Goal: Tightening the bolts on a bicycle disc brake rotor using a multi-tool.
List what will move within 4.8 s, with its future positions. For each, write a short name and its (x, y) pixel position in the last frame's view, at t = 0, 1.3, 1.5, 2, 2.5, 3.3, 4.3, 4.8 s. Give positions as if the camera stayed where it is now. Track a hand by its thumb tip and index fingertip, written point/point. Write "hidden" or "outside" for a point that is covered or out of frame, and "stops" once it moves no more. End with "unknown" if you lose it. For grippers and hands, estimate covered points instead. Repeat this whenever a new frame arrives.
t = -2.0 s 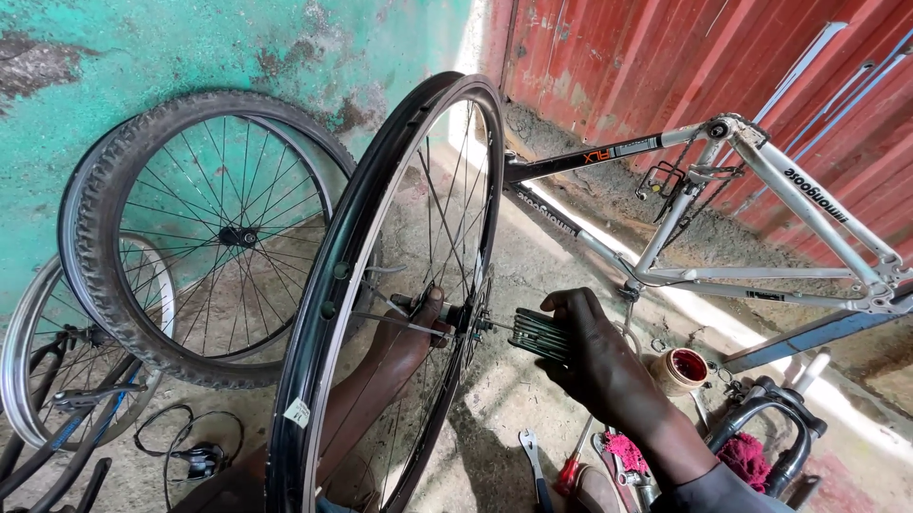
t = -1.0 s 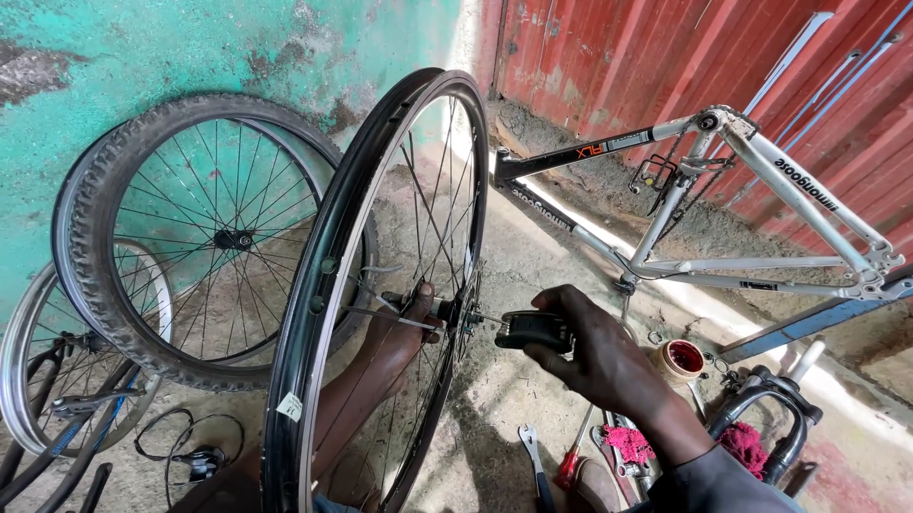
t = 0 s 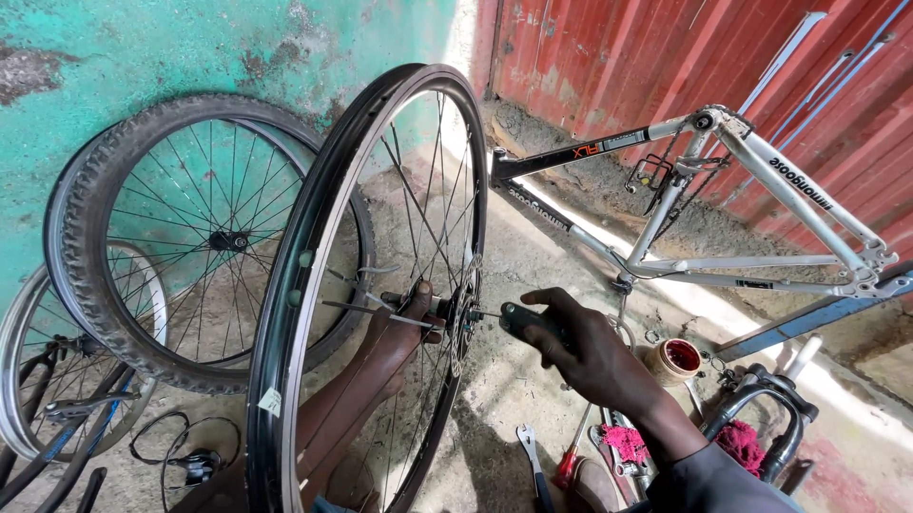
black bicycle wheel with disc rotor: (385, 299) (404, 276) (403, 275) (402, 280) (405, 281) (404, 288) (410, 295) (396, 295)
folding multi-tool: (529, 323) (548, 296) (550, 295) (542, 313) (543, 311) (536, 317) (533, 329) (524, 324)
left hand: (425, 290)/(436, 306) (432, 263)/(440, 277) (436, 268)/(443, 278) (433, 266)/(448, 285) (437, 272)/(445, 286) (437, 276)/(441, 291) (432, 276)/(440, 297) (425, 283)/(433, 291)
right hand: (527, 334)/(529, 314) (558, 285)/(549, 271) (543, 306)/(548, 271) (540, 288)/(536, 305) (536, 332)/(533, 286) (516, 348)/(536, 300) (539, 310)/(534, 312) (528, 304)/(523, 305)

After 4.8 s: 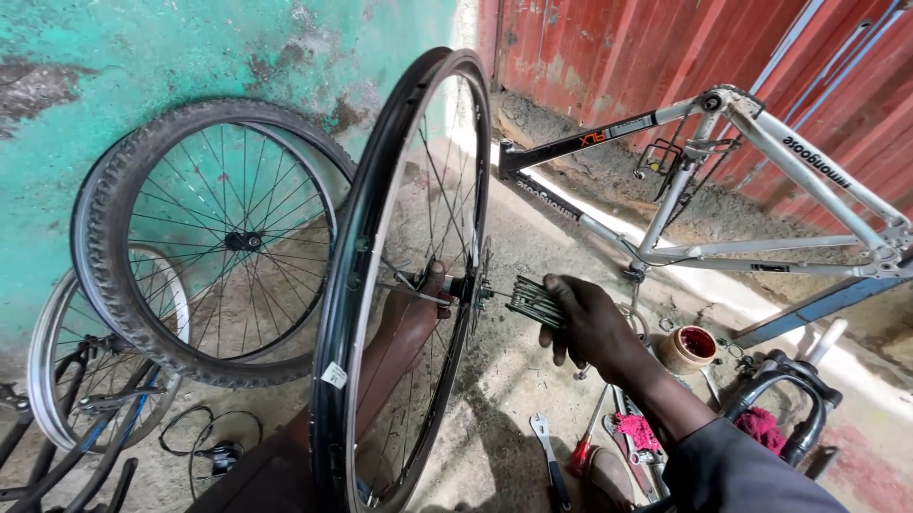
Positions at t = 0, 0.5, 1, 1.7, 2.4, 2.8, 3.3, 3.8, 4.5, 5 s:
black bicycle wheel with disc rotor: (412, 282) (400, 286) (398, 280) (402, 275) (396, 281) (385, 280) (384, 284) (383, 276) stops
folding multi-tool: (538, 302) (529, 302) (522, 294) (525, 294) (524, 292) (524, 287) (527, 293) (527, 285) (530, 303) (530, 300)
left hand: (440, 269)/(448, 278) (429, 275)/(436, 284) (428, 268)/(438, 283) (425, 259)/(433, 280) (424, 264)/(433, 274) (425, 264)/(441, 276) (434, 264)/(450, 283) (429, 263)/(450, 282) (420, 259)/(442, 274) (422, 257)/(436, 275)
right hand: (540, 282)/(537, 285) (522, 306)/(524, 285) (523, 320)/(527, 270) (516, 315)/(517, 276) (525, 320)/(520, 266) (526, 304)/(510, 277) (518, 306)/(513, 276) (526, 297)/(514, 267) (529, 301)/(529, 297) (515, 298)/(517, 294)

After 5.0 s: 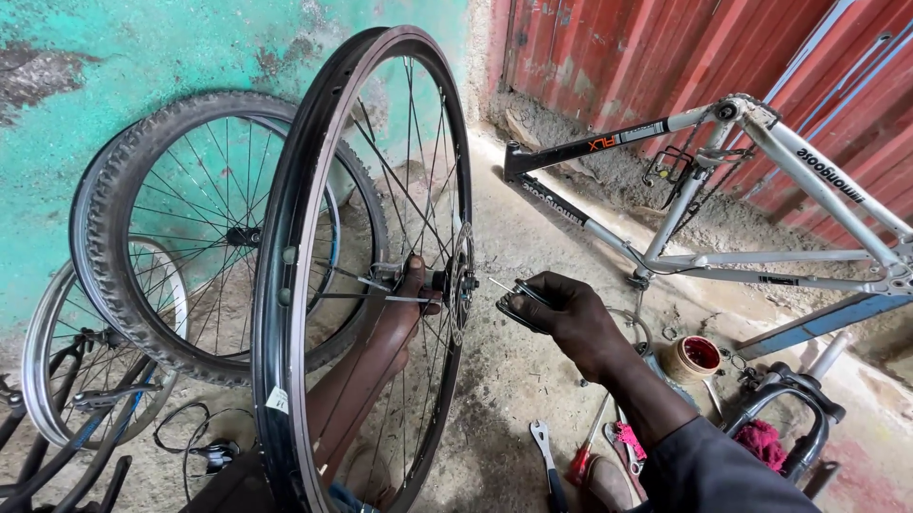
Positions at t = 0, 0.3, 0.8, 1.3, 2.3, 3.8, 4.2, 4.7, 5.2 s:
right hand: (507, 301)/(510, 297) (512, 298)/(508, 293) (512, 307)/(520, 287) (511, 304)/(517, 280) (510, 303)/(515, 286) (507, 309)/(509, 289) (509, 303)/(515, 286) (502, 309)/(516, 294) (516, 337)/(529, 283)

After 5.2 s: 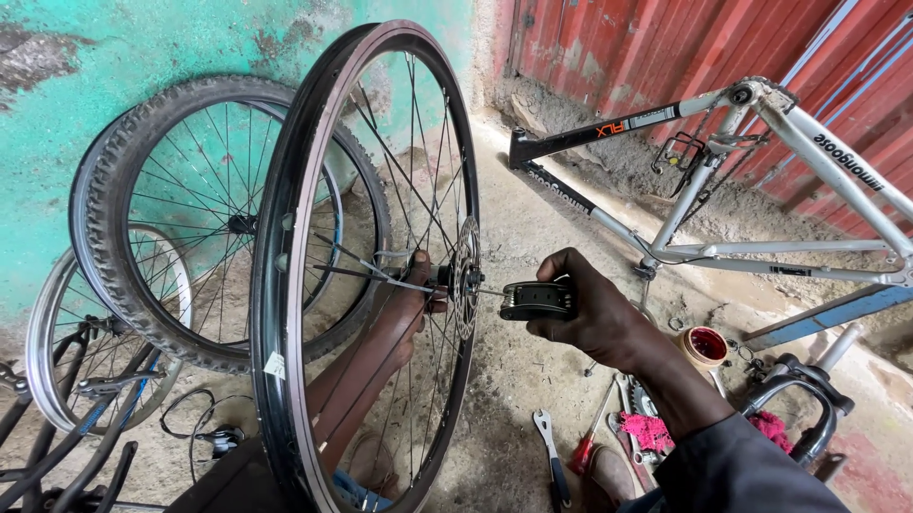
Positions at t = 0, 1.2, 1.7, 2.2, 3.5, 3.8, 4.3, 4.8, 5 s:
black bicycle wheel with disc rotor: (382, 269) (378, 266) (387, 268) (384, 270) (391, 281) (404, 283) stops
folding multi-tool: (536, 299) (536, 292) (533, 305) (526, 307) (520, 319) (524, 336) (522, 323) (525, 319) (526, 316)
left hand: (422, 258)/(437, 270) (423, 260)/(440, 272) (422, 258)/(437, 267) (415, 255)/(426, 257) (436, 269)/(438, 291) (428, 268)/(435, 286) (421, 265)/(435, 268) stops
right hand: (520, 330)/(533, 275) (522, 325)/(536, 274) (542, 276)/(534, 300) (528, 330)/(535, 294) (506, 333)/(507, 319) (517, 304)/(513, 327) (503, 361)/(512, 310) (524, 307)/(516, 310) (516, 320)/(525, 301)

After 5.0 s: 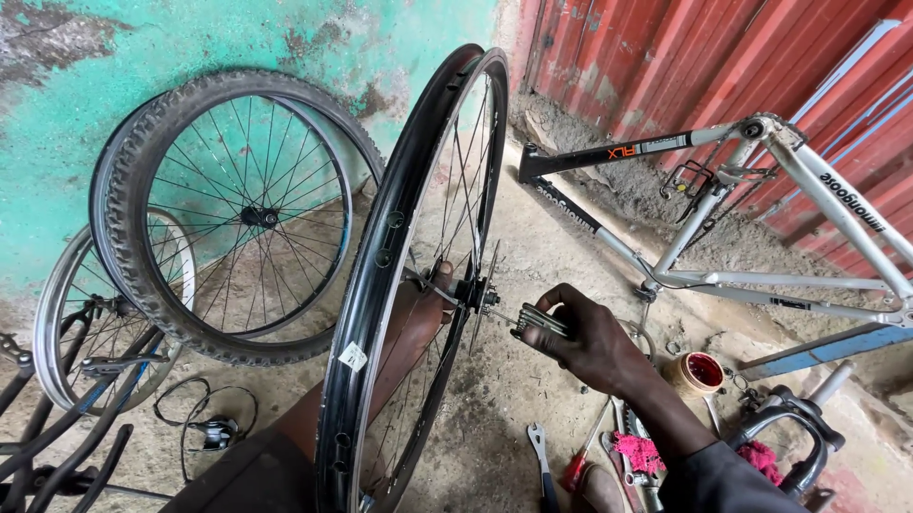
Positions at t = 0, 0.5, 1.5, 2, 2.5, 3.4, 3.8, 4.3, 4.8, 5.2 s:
right hand: (533, 327)/(541, 310) (532, 341)/(535, 304) (524, 323)/(539, 310) (521, 326)/(535, 307) (521, 331)/(533, 311) (530, 365)/(551, 309) (553, 306)/(545, 312) (543, 349)/(542, 303) (549, 308)/(536, 323) (547, 359)/(545, 308)

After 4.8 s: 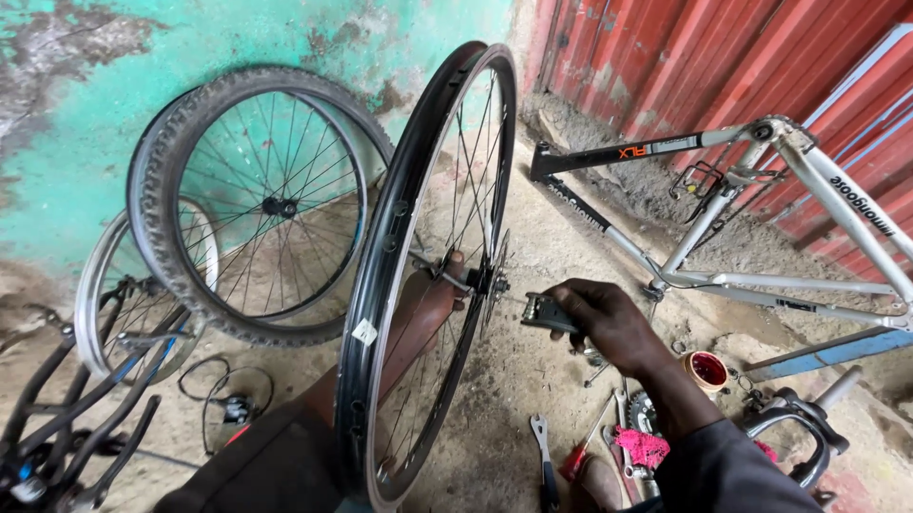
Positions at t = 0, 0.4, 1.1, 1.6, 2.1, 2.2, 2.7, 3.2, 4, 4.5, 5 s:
folding multi-tool: (552, 315) (561, 317) (566, 296) (563, 300) (562, 302) (564, 302) (567, 305) (568, 300) (559, 311) (562, 311) (561, 302)
right hand: (561, 296)/(547, 309) (557, 343)/(557, 295) (587, 281)/(567, 277) (578, 286)/(568, 286) (559, 336)/(574, 278) (567, 325)/(577, 284) (576, 286)/(568, 310) (554, 346)/(569, 283) (549, 309)/(556, 296) (555, 328)/(559, 298) (560, 300)/(557, 289)

